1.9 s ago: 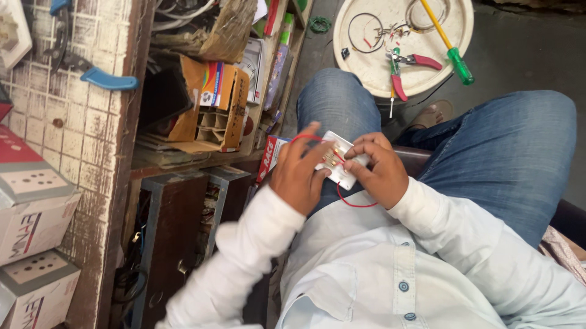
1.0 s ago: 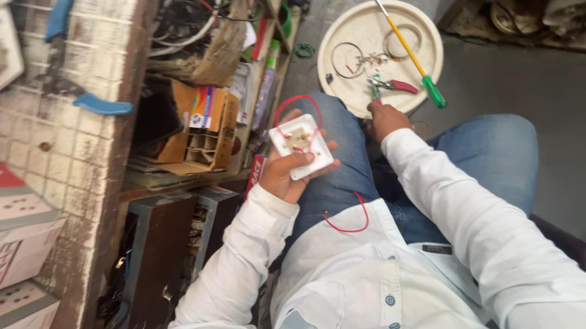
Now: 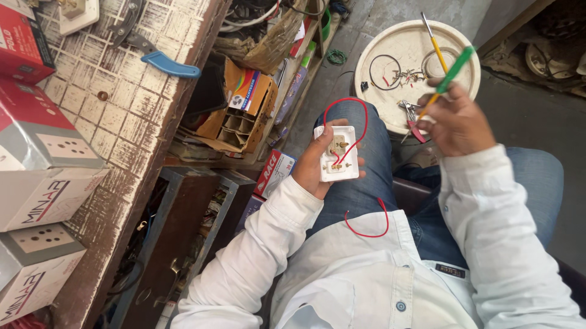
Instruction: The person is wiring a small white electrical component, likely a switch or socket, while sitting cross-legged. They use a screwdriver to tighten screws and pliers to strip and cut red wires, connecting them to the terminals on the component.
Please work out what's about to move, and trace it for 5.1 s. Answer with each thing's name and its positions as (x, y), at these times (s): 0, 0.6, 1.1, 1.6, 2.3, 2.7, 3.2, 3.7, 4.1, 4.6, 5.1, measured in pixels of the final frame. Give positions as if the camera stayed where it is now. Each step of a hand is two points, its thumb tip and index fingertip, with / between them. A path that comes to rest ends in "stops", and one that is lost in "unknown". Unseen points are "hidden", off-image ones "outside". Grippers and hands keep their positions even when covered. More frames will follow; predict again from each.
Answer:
white electrical socket: (337, 153) (333, 154) (334, 159) (337, 162) (336, 163) stops
small yellow screwdriver with green handle: (440, 90) (404, 188) (352, 186) (354, 186) (362, 189) (359, 201) (390, 188) (381, 172) (371, 177) (367, 177) (366, 178)
looped red wire: (361, 101) (376, 114) (383, 127) (387, 130) (388, 135) (387, 138) (385, 132) (382, 127) (384, 128) (386, 129) (388, 132)
left hand: (324, 128)/(346, 125) (331, 135)/(348, 123) (337, 150)/(351, 136) (340, 152)/(354, 140) (341, 153)/(354, 142) (345, 151)/(352, 143) (342, 147)/(355, 142) (338, 143)/(358, 141) (339, 142)/(359, 142) (342, 143)/(360, 141) (345, 144)/(360, 143)
right hand: (432, 110)/(434, 85) (433, 201)/(428, 172) (421, 177)/(405, 163) (416, 176)/(402, 165) (405, 184)/(398, 162) (389, 193)/(401, 166) (403, 185)/(400, 181) (415, 176)/(413, 160) stops

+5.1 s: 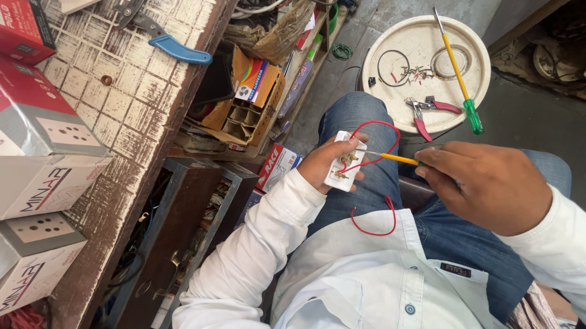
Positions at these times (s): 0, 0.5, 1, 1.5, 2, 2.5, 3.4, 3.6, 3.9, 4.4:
small yellow screwdriver with green handle: (414, 162) (410, 166) (402, 181) (400, 182) (399, 188) (405, 181) (404, 173) stops
looped red wire: (396, 129) (393, 125) (388, 116) (389, 118) (393, 125) (393, 126) (397, 132) stops
left hand: (352, 140)/(366, 139) (347, 138)/(362, 134) (342, 134)/(356, 129) (344, 136)/(356, 129) (348, 141)/(354, 130) (346, 140)/(356, 132) (349, 148)/(358, 134) stops
right hand: (422, 176)/(421, 159) (415, 184)/(413, 164) (417, 199)/(412, 178) (408, 200)/(406, 181) (400, 207)/(405, 184) (409, 198)/(411, 180) (409, 186)/(409, 173) (405, 188)/(408, 172) (407, 185)/(413, 174) (407, 191)/(406, 169)

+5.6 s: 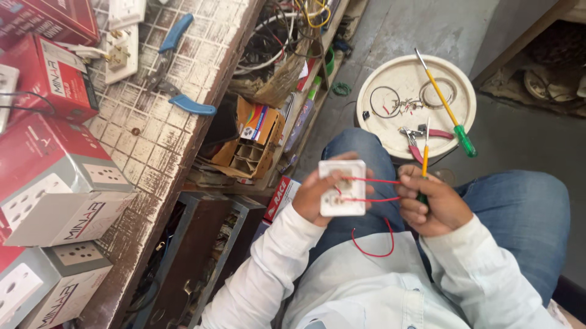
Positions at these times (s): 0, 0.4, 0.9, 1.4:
white electrical socket: (342, 187) (333, 157) outside outside
small yellow screwdriver with green handle: (425, 164) (421, 167) (406, 167) (403, 171)
looped red wire: (394, 183) (390, 140) hidden hidden
left hand: (338, 174)/(355, 158) (325, 139)/(337, 134) outside (156, 11)/outside
right hand: (408, 177)/(407, 176) (404, 170)/(398, 164) (389, 175)/(384, 173) (387, 180)/(382, 178)

